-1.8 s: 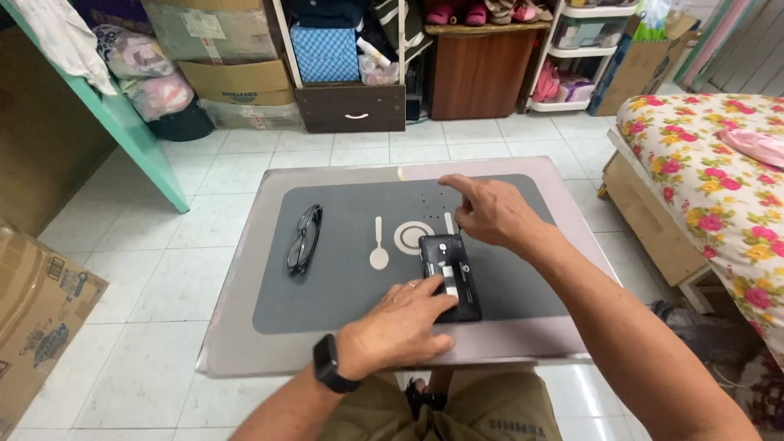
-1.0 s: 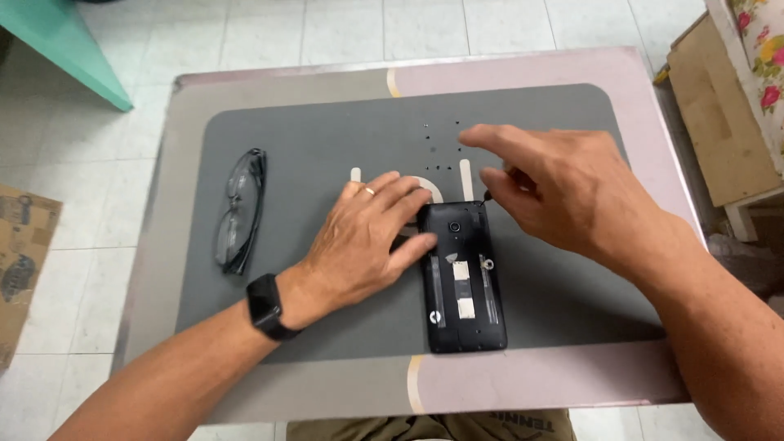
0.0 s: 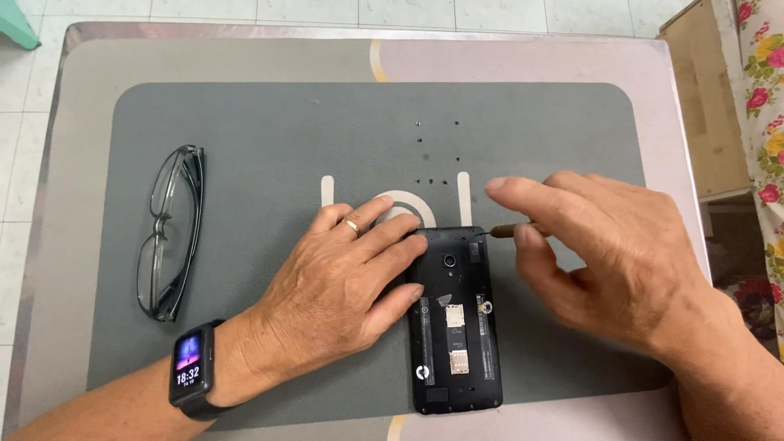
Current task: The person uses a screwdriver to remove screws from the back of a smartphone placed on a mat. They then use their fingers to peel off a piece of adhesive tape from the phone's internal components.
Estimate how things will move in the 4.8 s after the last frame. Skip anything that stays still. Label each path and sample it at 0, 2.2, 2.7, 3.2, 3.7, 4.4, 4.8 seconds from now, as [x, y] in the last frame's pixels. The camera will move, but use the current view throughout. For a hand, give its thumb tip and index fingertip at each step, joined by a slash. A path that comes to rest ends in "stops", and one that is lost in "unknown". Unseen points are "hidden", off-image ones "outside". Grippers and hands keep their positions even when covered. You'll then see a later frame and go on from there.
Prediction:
small brass-colored screwdriver: [529, 229] [552, 190] [542, 213] [536, 216] [539, 218] [509, 201] [496, 196]
left hand: [419, 285]/[422, 244] [419, 283]/[391, 232] [413, 289]/[394, 228] [412, 287]/[392, 231] [411, 285]/[392, 228] [430, 299]/[402, 227] [422, 297]/[397, 241]
right hand: [539, 223]/[499, 187] [594, 177]/[590, 168] [520, 202]/[521, 162] [533, 208]/[513, 168] [510, 204]/[507, 176] [512, 194]/[479, 141] [503, 186]/[470, 136]

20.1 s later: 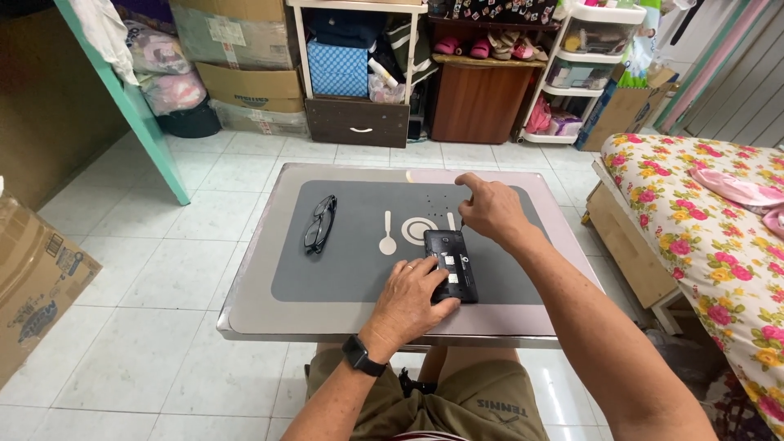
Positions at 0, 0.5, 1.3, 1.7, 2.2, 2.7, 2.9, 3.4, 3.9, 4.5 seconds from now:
small brass-colored screwdriver: [467, 211] [469, 209] [466, 209] [469, 207] [472, 208] [470, 208] [470, 209] [472, 192] [462, 201] [461, 206]
right hand: [467, 204]/[459, 184] [468, 202]/[462, 184] [465, 205]/[454, 184] [467, 200]/[459, 182] [474, 196]/[465, 181] [470, 195]/[463, 182] [468, 197]/[464, 183] [470, 187]/[467, 168] [466, 194]/[468, 179] [463, 199]/[466, 185]

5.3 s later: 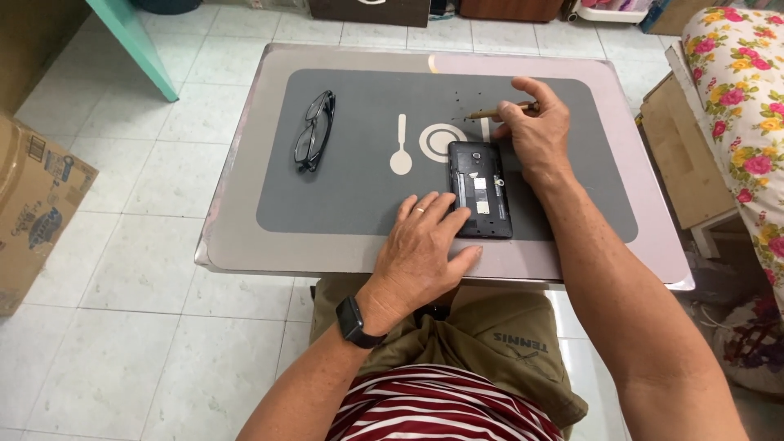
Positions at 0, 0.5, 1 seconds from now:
left hand: [473, 250]/[464, 214] [495, 293]/[479, 228] [503, 278]/[486, 207]

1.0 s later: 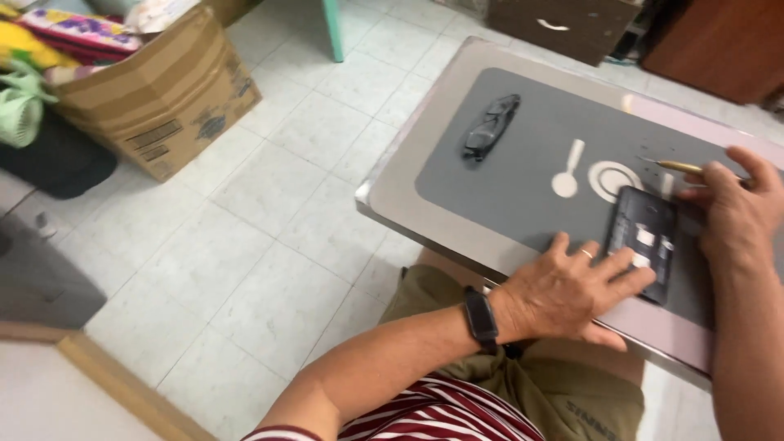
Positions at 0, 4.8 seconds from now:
small brass-colored screwdriver: [695, 169] [776, 250]
left hand: [624, 349]/[643, 269] outside
right hand: [706, 166]/[726, 150] outside/[769, 263]

